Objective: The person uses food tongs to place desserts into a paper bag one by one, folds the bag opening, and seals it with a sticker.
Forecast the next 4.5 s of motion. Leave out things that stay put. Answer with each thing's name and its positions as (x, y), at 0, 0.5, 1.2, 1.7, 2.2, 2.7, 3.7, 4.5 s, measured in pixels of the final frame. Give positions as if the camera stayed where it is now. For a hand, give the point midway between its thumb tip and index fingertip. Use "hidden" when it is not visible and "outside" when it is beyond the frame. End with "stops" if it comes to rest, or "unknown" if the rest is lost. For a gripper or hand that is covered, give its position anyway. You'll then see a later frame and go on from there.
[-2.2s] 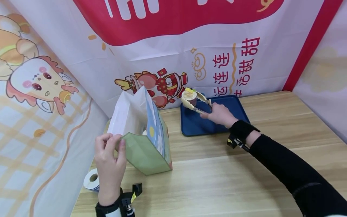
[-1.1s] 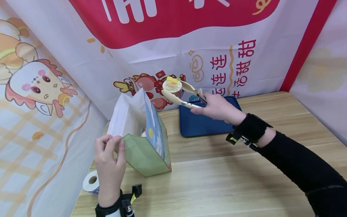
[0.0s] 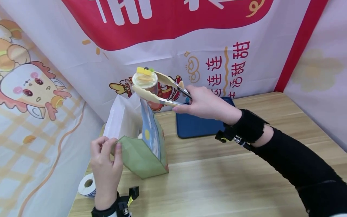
small cake with cream and yellow topping: (145, 82) (124, 96) (129, 107) (136, 122) stops
metal food tongs with cream tips: (171, 95) (154, 106) (153, 112) (156, 107) (179, 105) (205, 107) (244, 114) (261, 121)
left hand: (116, 142) (116, 142) (116, 143) (116, 143) (116, 142) (116, 141) (116, 141) (123, 138)
right hand: (176, 104) (162, 114) (157, 117) (164, 115) (187, 116) (210, 115) (243, 121) (256, 127)

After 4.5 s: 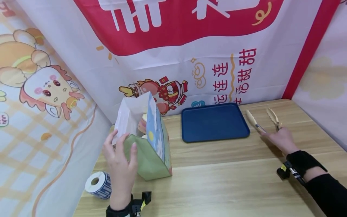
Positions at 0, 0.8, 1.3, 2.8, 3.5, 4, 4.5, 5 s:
metal food tongs with cream tips: (267, 128) (268, 131) (266, 130) (271, 135) stops
landscape-print paper bag: (145, 139) (145, 139) (145, 138) (153, 146) stops
left hand: (129, 138) (142, 139) (146, 143) (124, 149) (122, 137) (129, 136) (128, 136) (128, 139)
right hand: (263, 134) (266, 138) (263, 124) (173, 119) (174, 126) stops

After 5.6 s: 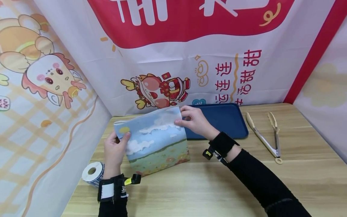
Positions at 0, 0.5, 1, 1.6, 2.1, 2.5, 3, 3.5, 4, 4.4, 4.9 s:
landscape-print paper bag: (154, 140) (154, 140) (155, 141) (156, 143) (156, 147) stops
left hand: (126, 130) (122, 132) (130, 130) (131, 132) (132, 135) (135, 139) (133, 142) (134, 143) (135, 142) (135, 139) (134, 136)
right hand: (173, 122) (174, 118) (170, 120) (170, 121) (170, 123) (171, 127) (170, 129) (174, 122) (174, 121) (173, 121) (171, 126)

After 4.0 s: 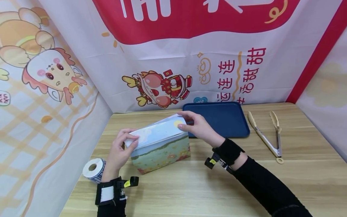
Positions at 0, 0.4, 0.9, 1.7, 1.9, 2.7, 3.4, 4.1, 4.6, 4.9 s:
landscape-print paper bag: (158, 145) (159, 145) (158, 145) (158, 144) (158, 145) (156, 145) (157, 146) (157, 145) (153, 137) (153, 137)
roll of blue and white stickers: (95, 170) (95, 170) (95, 170) (95, 170) (95, 170) (95, 170) (101, 171) (106, 174) (123, 179) (136, 175)
left hand: (136, 140) (135, 136) (135, 133) (134, 133) (134, 133) (125, 132) (97, 162) (102, 167) (122, 171) (137, 169)
right hand: (175, 119) (175, 119) (172, 124) (173, 125) (173, 125) (167, 128) (167, 128) (175, 124) (186, 127) (179, 144)

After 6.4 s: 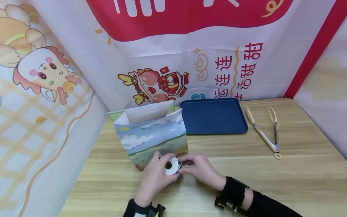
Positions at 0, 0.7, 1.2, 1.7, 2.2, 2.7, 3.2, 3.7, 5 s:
roll of blue and white stickers: (172, 167) (176, 169) (175, 169) (175, 168) (175, 169) (177, 172) (178, 173) stops
left hand: (175, 165) (179, 167) (178, 166) (177, 165) (178, 166) (179, 168) (182, 169) (180, 172) (180, 169)
right hand: (174, 165) (176, 167) (176, 166) (175, 166) (174, 166) (176, 166) (180, 167) (182, 167) (185, 170)

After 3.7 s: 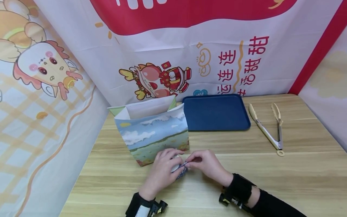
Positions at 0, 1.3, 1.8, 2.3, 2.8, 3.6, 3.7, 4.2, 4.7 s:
small blue sticker: hidden hidden hidden hidden hidden (185, 164) (186, 164) (187, 167) (193, 171)
left hand: (181, 167) (181, 165) (182, 163) (180, 161) (182, 163) (180, 161) (180, 160) stops
right hand: (183, 163) (186, 166) (184, 164) (183, 162) (184, 163) (184, 165) (185, 165) (190, 170) (197, 172)

